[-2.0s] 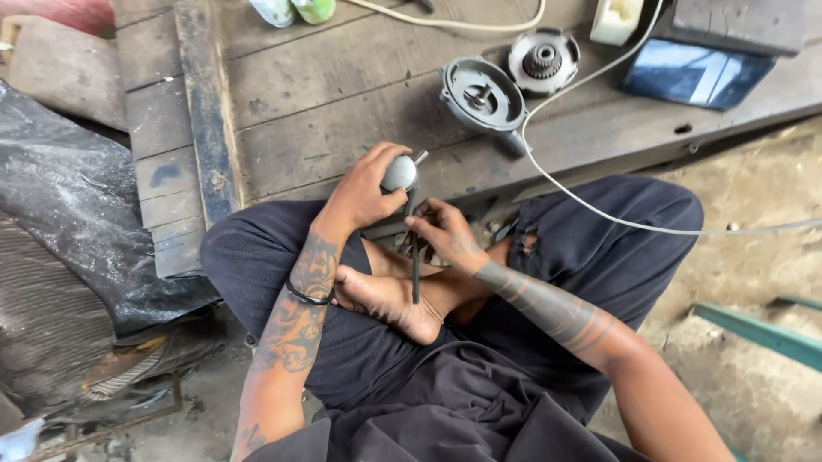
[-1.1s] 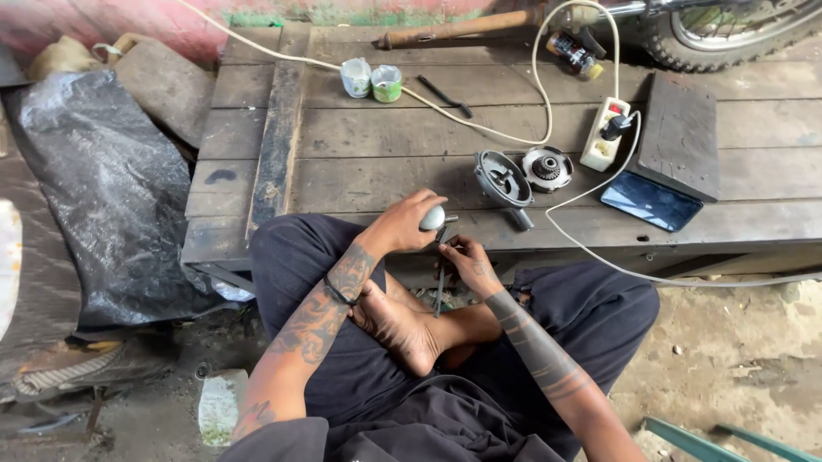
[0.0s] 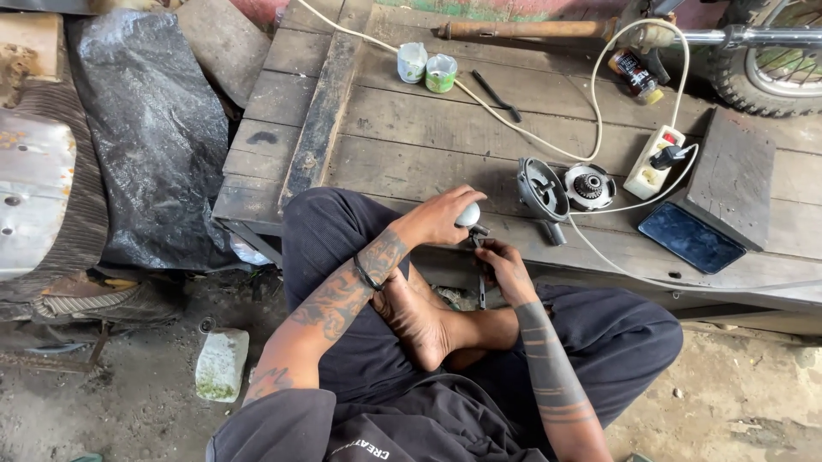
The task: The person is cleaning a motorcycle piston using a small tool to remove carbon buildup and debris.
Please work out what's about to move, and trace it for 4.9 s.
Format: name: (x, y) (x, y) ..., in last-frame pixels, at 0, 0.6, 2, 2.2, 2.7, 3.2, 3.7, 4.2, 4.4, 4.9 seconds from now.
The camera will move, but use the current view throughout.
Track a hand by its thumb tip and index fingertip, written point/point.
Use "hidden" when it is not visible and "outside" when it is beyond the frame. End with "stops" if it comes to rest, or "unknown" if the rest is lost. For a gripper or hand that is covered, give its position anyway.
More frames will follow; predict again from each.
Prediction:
small black wire brush: (482, 263) (486, 251) (486, 250) (485, 249) (496, 243) (489, 248) (494, 250) (516, 245) (500, 242) (546, 213)
left hand: (463, 230)/(482, 195) (464, 230)/(479, 197) (472, 227)/(479, 198) (471, 227)/(480, 197) (468, 226)/(481, 197) (469, 229)/(480, 197) (475, 230)/(477, 197) (465, 238)/(477, 190) (473, 229)/(488, 174) (454, 232)/(472, 204)
right hand: (477, 246)/(477, 248) (489, 241)/(486, 235) (484, 245)/(486, 239) (482, 243)/(485, 240) (493, 231)/(493, 230) (487, 235)/(485, 234) (490, 238)/(485, 238) (522, 236)/(510, 229) (504, 240)/(494, 233) (548, 216)/(548, 208)

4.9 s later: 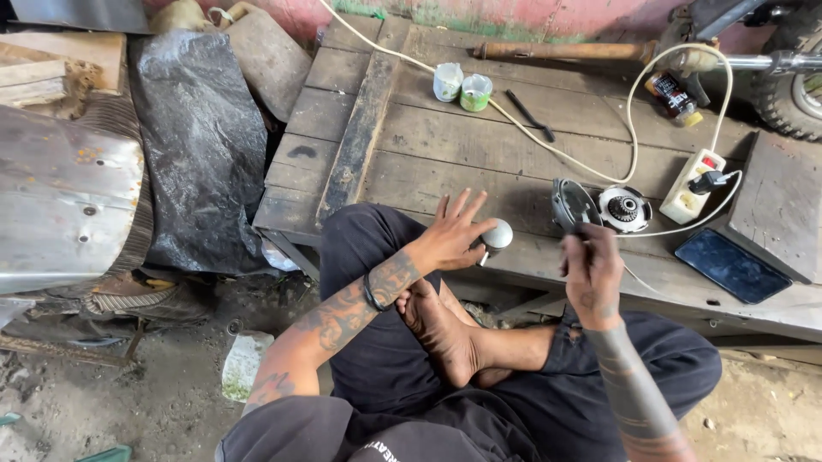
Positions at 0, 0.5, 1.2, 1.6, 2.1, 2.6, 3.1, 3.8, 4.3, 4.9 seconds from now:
small black wire brush: (574, 234) (536, 249) (542, 261) (567, 258) (537, 262) (545, 259) (540, 269) (566, 274) (519, 279) (528, 274)
left hand: (479, 248)/(497, 221) (478, 232)/(496, 196) (482, 239)/(494, 211) (466, 224)/(480, 204) (473, 228)/(488, 199) (469, 228)/(483, 214) (470, 226)/(487, 198) (491, 241)/(491, 214) (497, 256)/(502, 224) (511, 252)/(508, 219)
right hand: (576, 237)/(576, 229) (534, 260)/(535, 245) (534, 265)/(537, 263) (562, 269)/(554, 263) (534, 269)/(528, 260) (546, 267)/(543, 259) (538, 275)/(537, 261) (566, 277)/(562, 264) (521, 282)/(521, 264) (532, 279)/(522, 262)

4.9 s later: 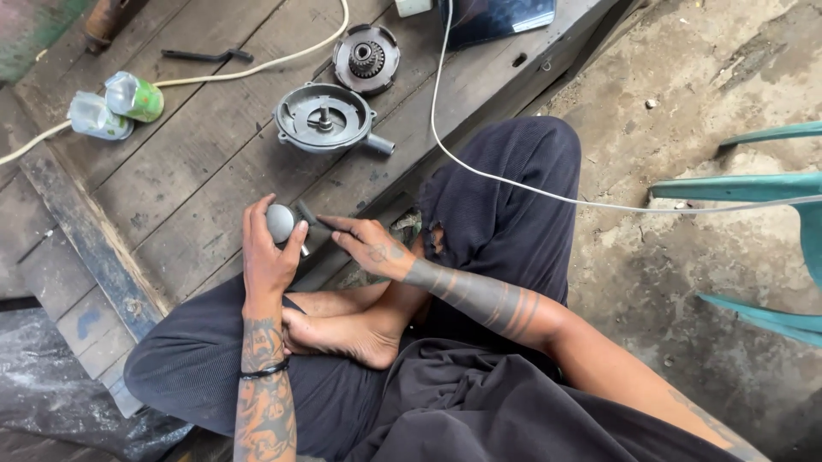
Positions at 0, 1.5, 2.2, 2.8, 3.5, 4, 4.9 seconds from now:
small black wire brush: (334, 230) (332, 225) (335, 235) (343, 248) (344, 250) (341, 241) (348, 238)
left hand: (306, 224)/(273, 195) (280, 203)/(259, 193) (300, 231)/(258, 205) (279, 241)/(271, 227) (292, 242)/(271, 226) (308, 246)/(269, 220) (308, 242)/(274, 214)

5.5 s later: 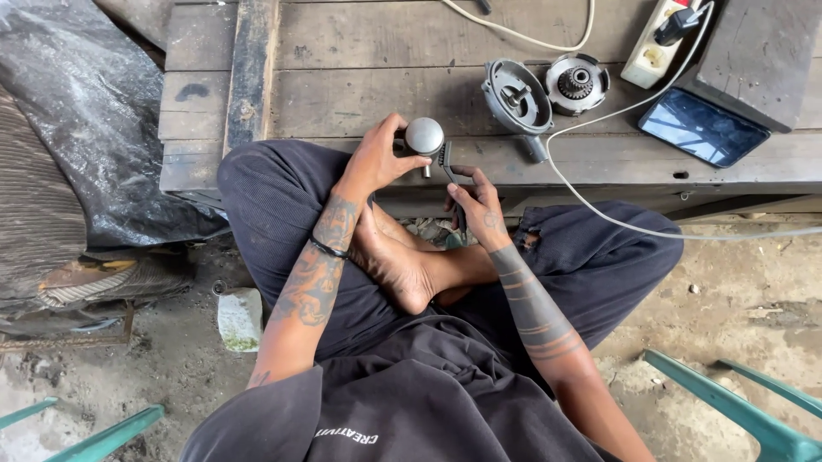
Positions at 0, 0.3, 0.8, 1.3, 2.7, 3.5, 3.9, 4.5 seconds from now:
left hand: (430, 163)/(407, 131) (427, 155)/(414, 119) (422, 153)/(409, 121) (437, 153)/(417, 109) (440, 173)/(426, 128) (429, 166)/(407, 114) (417, 164)/(410, 114) (419, 163)/(424, 117)

